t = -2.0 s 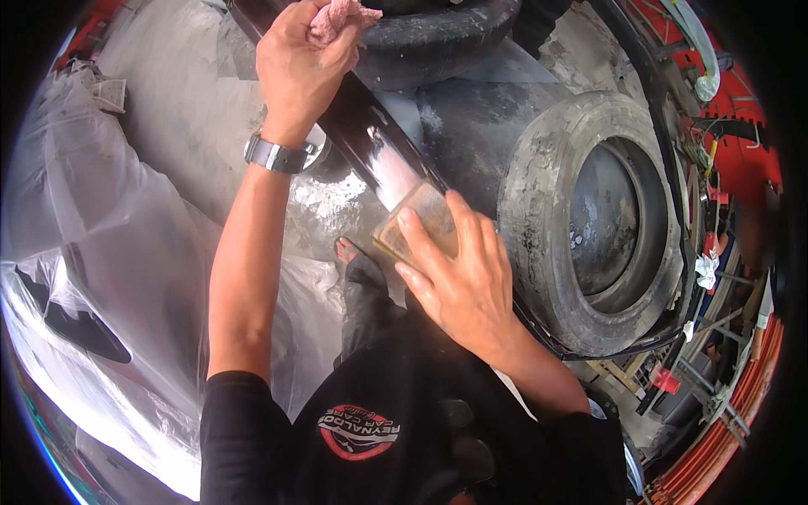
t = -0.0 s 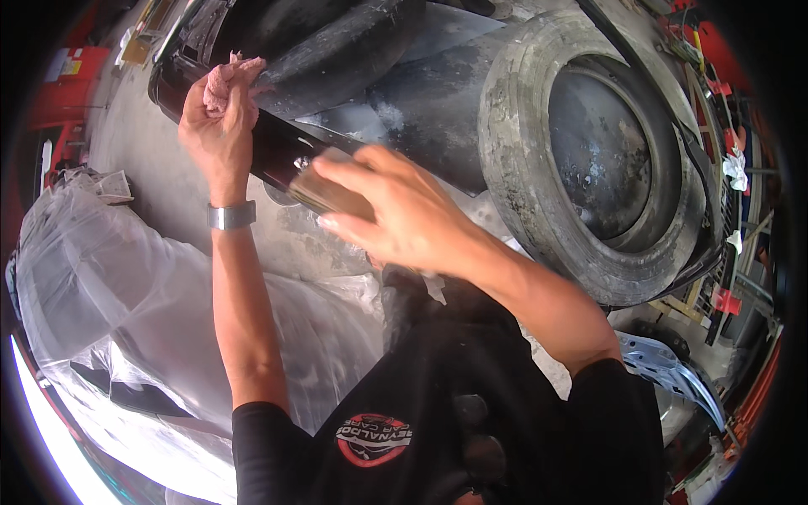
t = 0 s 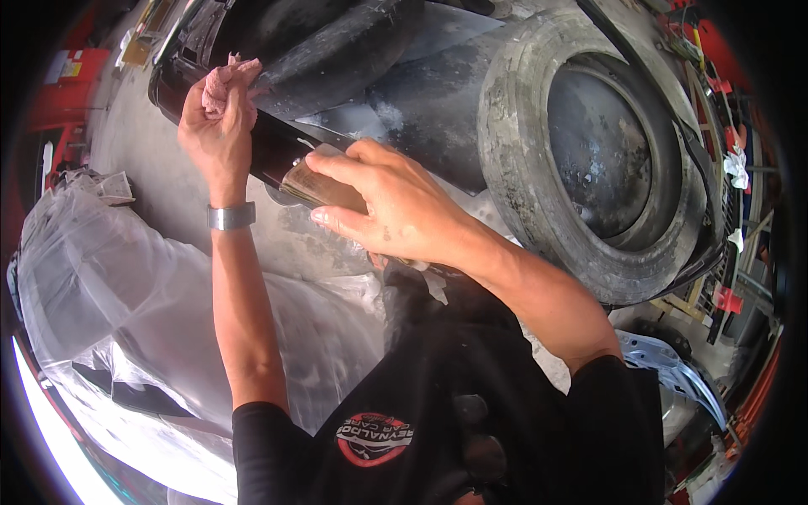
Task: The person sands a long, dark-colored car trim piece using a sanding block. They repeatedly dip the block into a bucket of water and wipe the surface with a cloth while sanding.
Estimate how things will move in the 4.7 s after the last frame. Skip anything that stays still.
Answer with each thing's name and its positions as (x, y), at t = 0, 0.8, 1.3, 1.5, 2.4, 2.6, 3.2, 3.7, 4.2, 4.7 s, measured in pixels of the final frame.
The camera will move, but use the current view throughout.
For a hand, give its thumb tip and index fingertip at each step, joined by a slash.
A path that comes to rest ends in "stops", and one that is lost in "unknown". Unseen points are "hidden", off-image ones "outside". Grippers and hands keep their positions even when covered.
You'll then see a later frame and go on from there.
brown sanding block: (324, 184) (371, 211) (392, 225) (326, 179) (372, 222) (346, 197) (333, 183) (388, 220) (320, 174) (486, 294)
right hand: (339, 234)/(327, 170) (388, 261)/(371, 200) (381, 256)/(364, 194) (342, 226)/(322, 165) (367, 251)/(347, 190) (353, 237)/(337, 175) (341, 227)/(327, 165) (376, 249)/(355, 186) (332, 218)/(316, 157) (475, 329)/(475, 279)

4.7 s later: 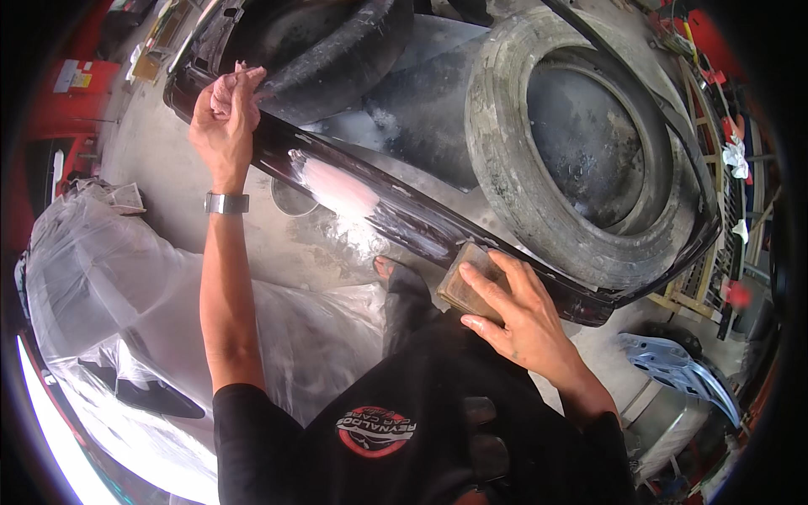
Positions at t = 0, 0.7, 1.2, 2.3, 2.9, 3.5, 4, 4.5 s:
brown sanding block: (477, 283) (469, 261) (381, 212) (373, 208) (410, 229) (401, 229) (383, 211) (351, 186)
pink cloth: (236, 92) (383, 189) (232, 94) (230, 95) (230, 95) (225, 96) (230, 94) (234, 94)
left hand: (243, 79)/(243, 80) (393, 179)/(376, 176) (234, 76)/(233, 79) (229, 80)/(232, 80) (234, 76)/(232, 79) (230, 78)/(231, 84) (234, 76)/(233, 83) (237, 77)/(237, 82)
right hand: (468, 320)/(464, 266) (461, 297)/(458, 248) (381, 246)/(371, 183) (387, 255)/(372, 184) (401, 261)/(390, 197) (407, 265)/(388, 201) (384, 239)/(370, 178) (366, 229)/(350, 166)

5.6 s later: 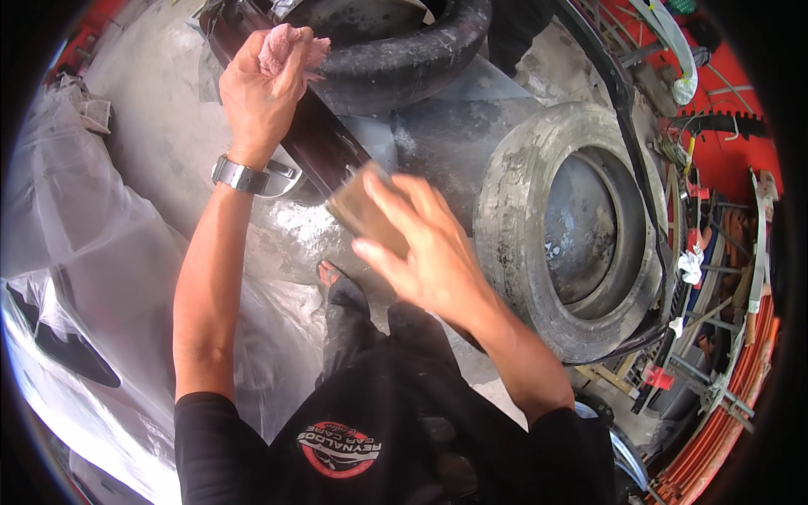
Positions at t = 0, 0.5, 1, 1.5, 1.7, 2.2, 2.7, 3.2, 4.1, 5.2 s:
brown sanding block: (370, 211) (374, 229) (355, 193) (382, 231) (348, 187) (375, 230) (347, 182) (384, 241) (355, 189) (366, 218)
right hand: (368, 256)/(374, 185) (363, 252)/(373, 182) (353, 242)/(364, 172) (363, 257)/(376, 190) (341, 239)/(353, 165) (355, 253)/(370, 183) (342, 232)/(356, 162) (366, 263)/(383, 195) (349, 233)/(369, 168) (351, 245)/(366, 175)

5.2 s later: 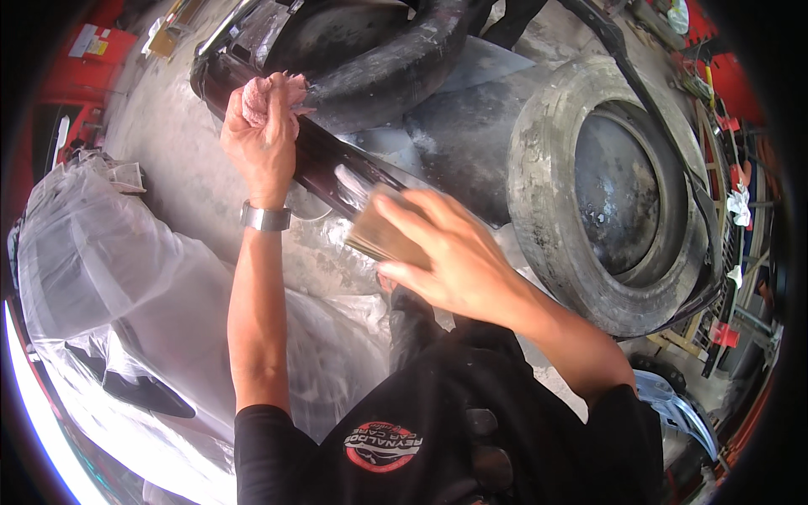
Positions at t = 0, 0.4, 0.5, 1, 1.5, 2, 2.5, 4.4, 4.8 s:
brown sanding block: (390, 230) (397, 229) (345, 198) (357, 205) (393, 227) (372, 210) (396, 232) (434, 256) (377, 212)
right hand: (381, 258)/(381, 190) (378, 257)/(377, 189) (354, 241)/(355, 175) (366, 247)/(363, 178) (384, 259)/(383, 192) (378, 249)/(375, 183) (389, 261)/(389, 193) (401, 268)/(392, 200) (378, 246)/(383, 182)

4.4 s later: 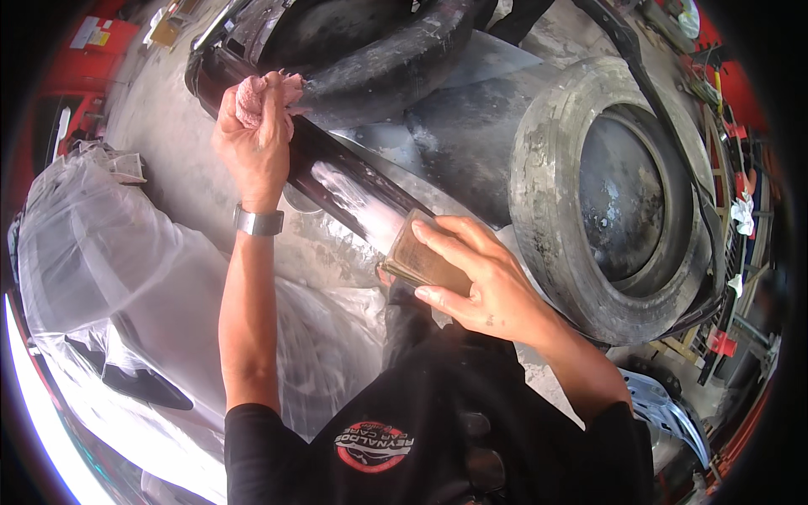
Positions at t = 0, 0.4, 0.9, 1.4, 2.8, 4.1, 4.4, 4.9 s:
brown sanding block: (427, 256) (369, 210) (377, 219) (348, 197) (442, 261) (361, 196) (392, 229) (375, 207)
right hand: (394, 267)/(385, 199) (370, 245)/(376, 180) (370, 243)/(370, 179) (353, 234)/(356, 170) (427, 294)/(421, 225) (364, 232)/(359, 165) (390, 265)/(387, 197) (381, 248)/(377, 180)

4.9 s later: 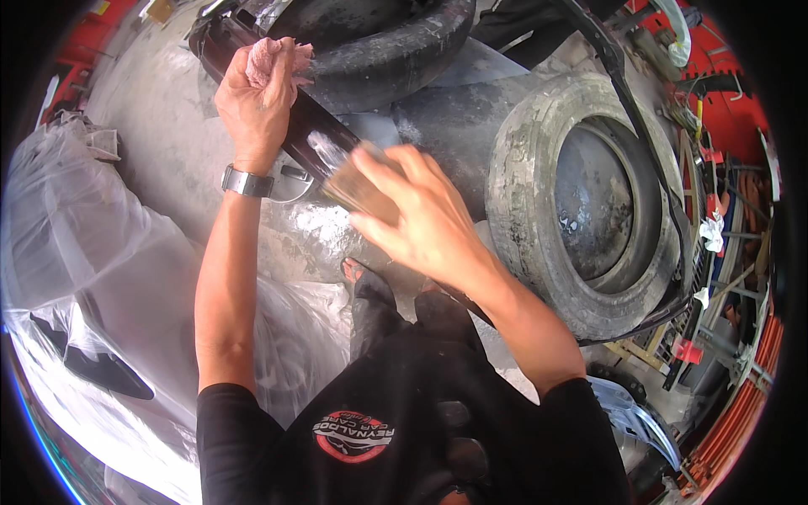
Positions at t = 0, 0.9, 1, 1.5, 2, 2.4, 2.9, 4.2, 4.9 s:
brown sanding block: (364, 188) (368, 184) (357, 173) (383, 205) (477, 283) (477, 287) (435, 264) (432, 198) (439, 244)
pink cloth: (276, 62) (275, 62) (272, 67) (269, 66) (311, 102) (447, 264) (256, 63) (276, 69) hidden
left hand: (290, 40)/(284, 51) (286, 43)/(281, 52) (286, 45)/(282, 52) (283, 44)/(280, 50) (336, 103)/(320, 103) (447, 250)/(440, 244) (270, 41)/(261, 47) (280, 34)/(262, 60) (270, 36)/(256, 63)
right hand: (366, 230)/(369, 162) (364, 223)/(373, 156) (359, 214)/(368, 151) (376, 236)/(379, 170) (468, 312)/(473, 256) (467, 309)/(471, 258) (427, 295)/(428, 239) (417, 220)/(415, 170) (437, 270)/(410, 236)

